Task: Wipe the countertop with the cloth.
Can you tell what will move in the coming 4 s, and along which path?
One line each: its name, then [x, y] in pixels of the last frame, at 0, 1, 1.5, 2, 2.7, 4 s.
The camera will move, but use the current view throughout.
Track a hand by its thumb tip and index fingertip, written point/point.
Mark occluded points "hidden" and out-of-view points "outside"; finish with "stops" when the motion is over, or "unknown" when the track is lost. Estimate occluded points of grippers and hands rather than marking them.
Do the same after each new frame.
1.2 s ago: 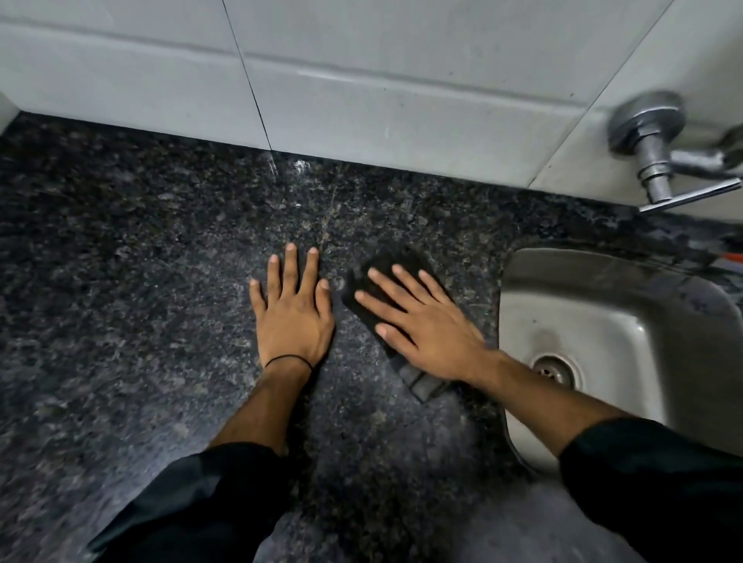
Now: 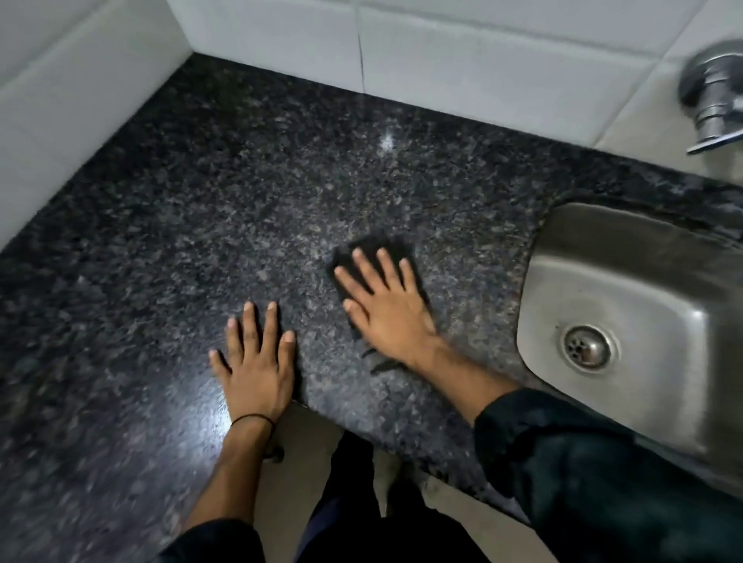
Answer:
dark grey cloth: [378, 296] [502, 417] [504, 457] [558, 489] [556, 517] outside
left hand: [287, 337]/[270, 305] [338, 361]/[335, 323] [433, 400]/[434, 354] [436, 409]/[436, 358] [484, 436]/[508, 395] outside
right hand: [350, 303]/[344, 270] [476, 418]/[475, 373] [473, 466]/[484, 417] [526, 513]/[555, 442] [543, 523]/[551, 496] outside

